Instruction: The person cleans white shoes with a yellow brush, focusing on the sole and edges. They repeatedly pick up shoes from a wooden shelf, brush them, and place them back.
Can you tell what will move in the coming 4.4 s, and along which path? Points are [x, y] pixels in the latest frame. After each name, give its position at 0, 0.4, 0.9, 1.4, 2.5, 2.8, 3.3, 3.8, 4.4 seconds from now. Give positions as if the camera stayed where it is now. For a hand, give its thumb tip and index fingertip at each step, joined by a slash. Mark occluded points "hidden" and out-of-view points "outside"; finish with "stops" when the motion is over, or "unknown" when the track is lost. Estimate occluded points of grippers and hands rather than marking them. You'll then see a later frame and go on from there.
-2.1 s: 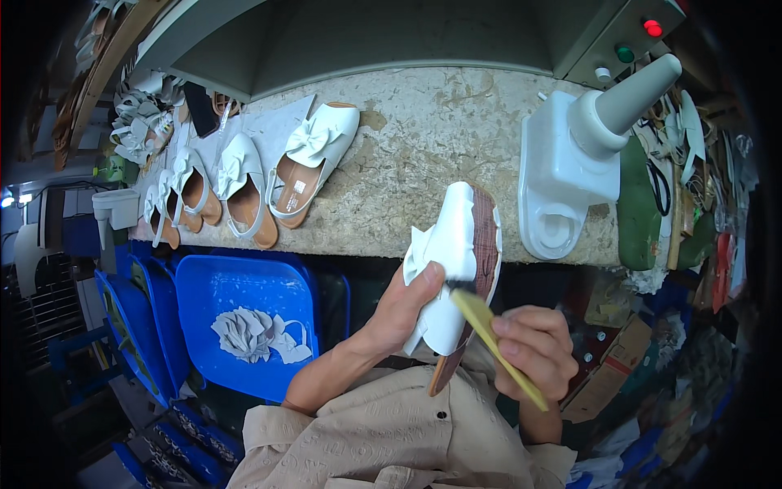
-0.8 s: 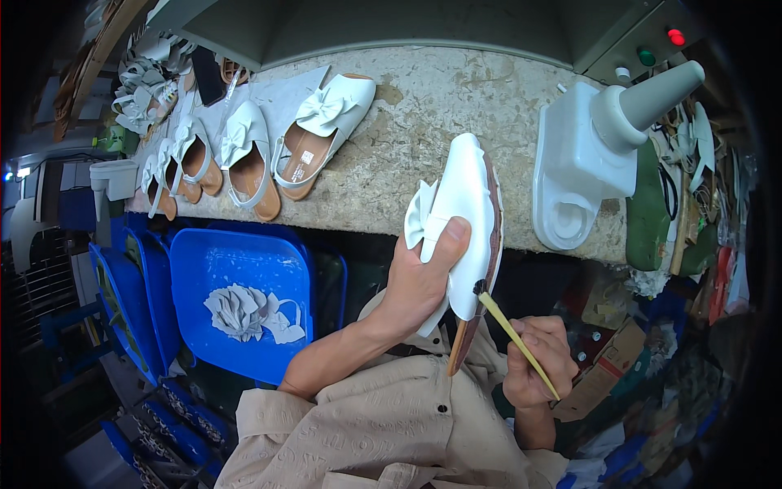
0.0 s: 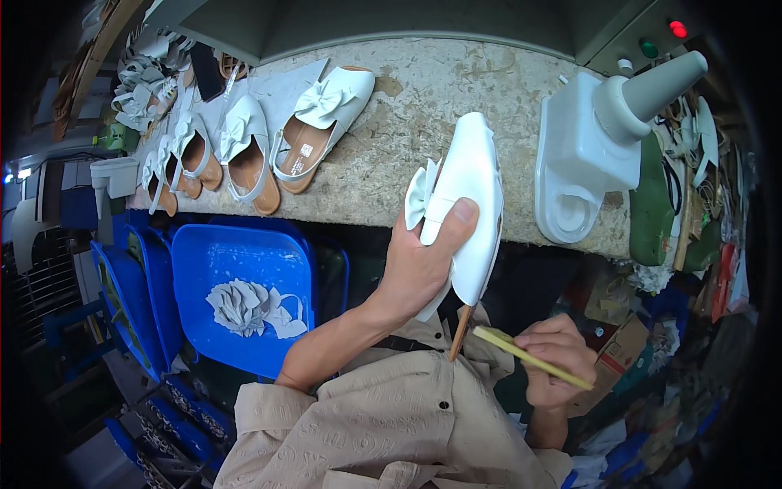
white slingback sandal with bow: [464, 218] [465, 219] [468, 230] [467, 232] [456, 188] [457, 184] [468, 177] [472, 176] [482, 177]
yellow brush: [528, 356] [537, 333] [561, 264] [626, 244] [560, 293] [554, 305] [561, 300] [576, 299] [554, 331]
left hand: [472, 202]/[463, 184] [469, 205]/[463, 185] [463, 210]/[467, 195] [435, 197]/[474, 205] [469, 202]/[437, 159] [476, 200]/[439, 151] [489, 190]/[448, 137] [497, 170]/[465, 139] [500, 159]/[468, 142]
right hand: [514, 354]/[528, 346] [536, 329]/[546, 311] [565, 271]/[574, 246] [621, 251]/[627, 238] [556, 301]/[571, 285] [549, 312]/[563, 299] [557, 304]/[571, 293] [570, 315]/[584, 299] [553, 349]/[563, 334]

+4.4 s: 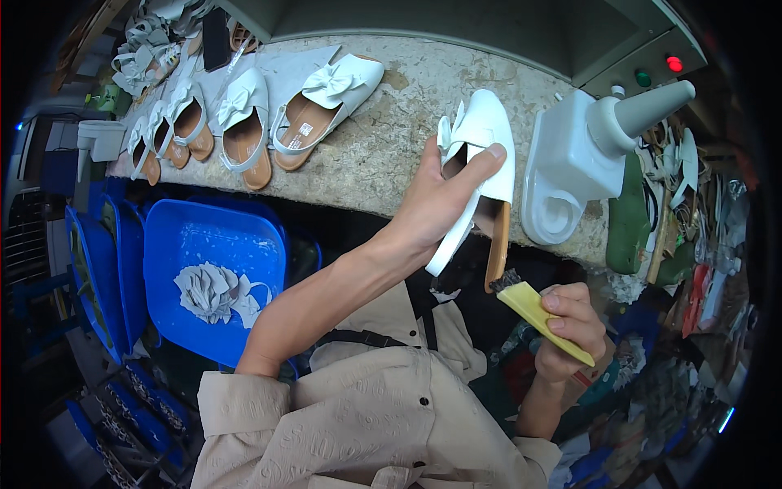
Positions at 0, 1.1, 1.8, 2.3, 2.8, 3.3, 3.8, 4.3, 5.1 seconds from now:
white slingback sandal with bow: [479, 171] [480, 181] [473, 183] [466, 195] [483, 101] hidden hidden hidden hidden
yellow brush: [542, 318] [556, 246] [520, 313] [518, 283] [636, 247] [656, 268] [645, 268] [644, 269] [649, 258]
left hand: [501, 154]/[467, 140] [475, 156]/[487, 160] [453, 175]/[473, 183] [442, 223]/[460, 197] [446, 152]/[439, 95] unknown
right hand: [541, 334]/[550, 321] [558, 253]/[568, 234] [511, 312]/[528, 300] [511, 284]/[539, 268] [628, 252]/[647, 236] [658, 277]/[655, 266] [647, 276]/[645, 268] [648, 276]/[637, 275] [659, 277]/[656, 264]

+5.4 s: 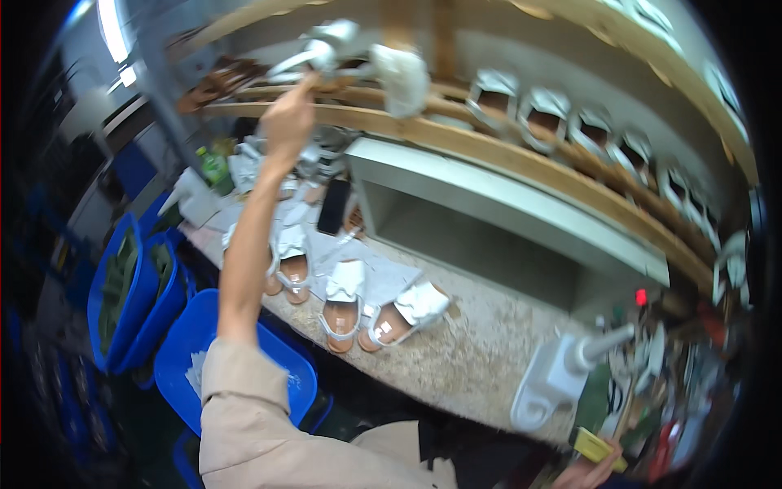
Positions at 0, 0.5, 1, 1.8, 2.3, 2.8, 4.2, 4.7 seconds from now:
white slingback sandal with bow: [318, 56] [422, 370] [441, 384] [453, 393] [452, 394] [447, 391] [470, 404] [474, 407]
yellow brush: [599, 449] outside outside [479, 465] [569, 448] [537, 421] [529, 414] [523, 428]
left hand: [299, 103]/[299, 90] [358, 381]/[362, 375] [379, 396]/[390, 374] [428, 393]/[434, 376] [418, 373]/[447, 375] [415, 371]/[439, 372] [461, 431]/[480, 404] [465, 433]/[485, 402]
right hand: [609, 442]/[609, 433] outside outside [477, 439]/[488, 423] [576, 437]/[575, 426] [537, 426]/[538, 415] [530, 422]/[539, 410] [518, 432]/[531, 427]

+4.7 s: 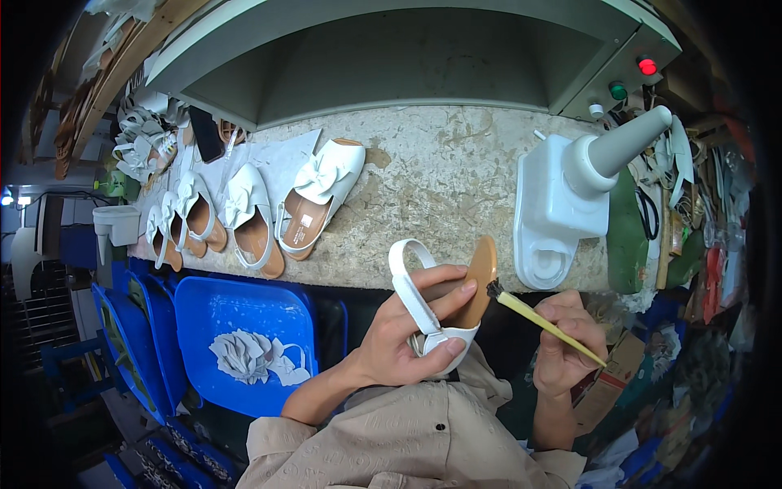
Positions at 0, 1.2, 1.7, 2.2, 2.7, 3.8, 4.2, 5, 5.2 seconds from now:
white slingback sandal with bow: [447, 312] [439, 321] [438, 312] [436, 308] [437, 298] [428, 297] [426, 293] [433, 296] [436, 298]
yellow brush: [546, 324] [537, 318] [519, 331] [506, 365] [492, 390] [494, 349] [485, 369] [486, 386] [493, 393]
left hand: [458, 340]/[473, 287] [445, 336]/[463, 275] [442, 320]/[451, 260] [429, 308]/[441, 257] [429, 291]/[436, 242] [416, 306]/[420, 258] [419, 297]/[421, 266] [432, 283]/[433, 272] [435, 284]/[436, 271]
right hand: [541, 331]/[560, 322] [536, 325]/[547, 304] [506, 335]/[519, 320] [495, 364]/[508, 355] [482, 398]/[496, 386] [495, 355]/[502, 334] [480, 372]/[490, 359] [484, 398]/[483, 393] [494, 403]/[492, 399]

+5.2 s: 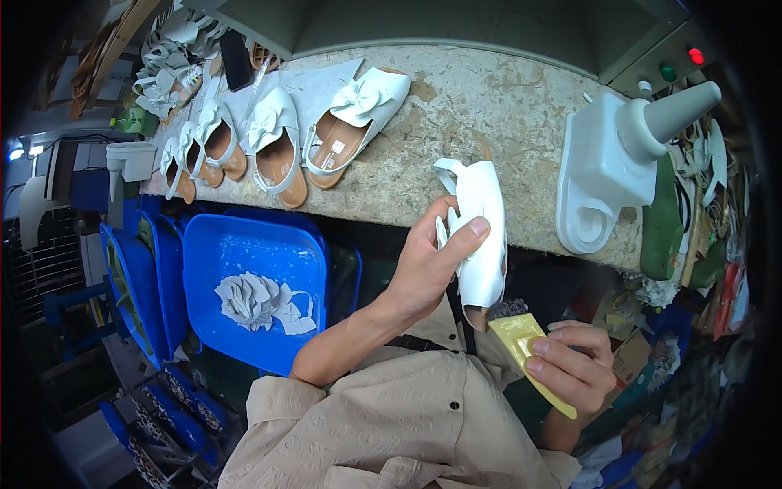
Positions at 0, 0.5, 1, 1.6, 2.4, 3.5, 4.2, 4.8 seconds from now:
white slingback sandal with bow: [478, 238] [482, 236] [484, 239] [485, 218] [495, 230] [488, 223] [491, 235] [496, 242]
yellow brush: [529, 355] [557, 344] [558, 308] [540, 333] [632, 326] [641, 346] [623, 313] [604, 327]
left hand: [480, 220]/[479, 211] [486, 223]/[485, 209] [482, 235]/[482, 214] [473, 199]/[480, 177] [502, 264]/[532, 243] [497, 261]/[529, 263] [495, 272]/[519, 267] [495, 281]/[529, 250]
right hand: [526, 367]/[529, 360] [549, 346]/[566, 330] [567, 317]/[571, 289] [520, 306]/[535, 286] [619, 351]/[640, 315] [622, 355]/[640, 333] [624, 315]/[628, 294] [598, 337]/[614, 317]

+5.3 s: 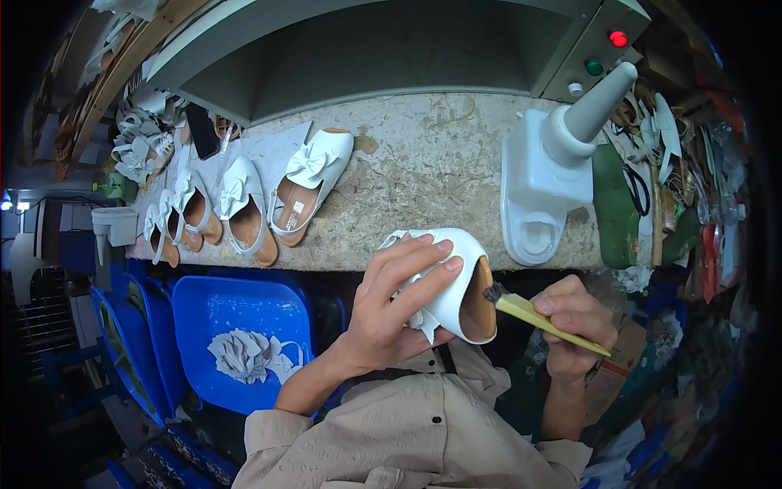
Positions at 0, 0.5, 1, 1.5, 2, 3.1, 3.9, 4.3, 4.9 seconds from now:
white slingback sandal with bow: [446, 281] [445, 285] [446, 286] [450, 283] [452, 289] [445, 290] [409, 293] [404, 289] [437, 298]
yellow brush: [546, 320] [541, 325] [561, 316] [541, 323] [536, 335] [485, 367] [565, 251] [565, 235] [517, 245]
left hand: [456, 322]/[461, 265] [453, 322]/[454, 257] [453, 322]/[454, 256] [468, 325]/[450, 245] [475, 332]/[461, 253] [459, 336]/[450, 265] [369, 260]/[404, 245] [358, 261]/[395, 248] [433, 312]/[432, 261]
right hand: [537, 332]/[549, 321] [536, 336]/[543, 327] [554, 325]/[555, 304] [536, 338]/[548, 309] [525, 346]/[540, 329] [480, 367]/[492, 357] [564, 256]/[563, 241] [562, 240]/[560, 229] [520, 255]/[526, 232]

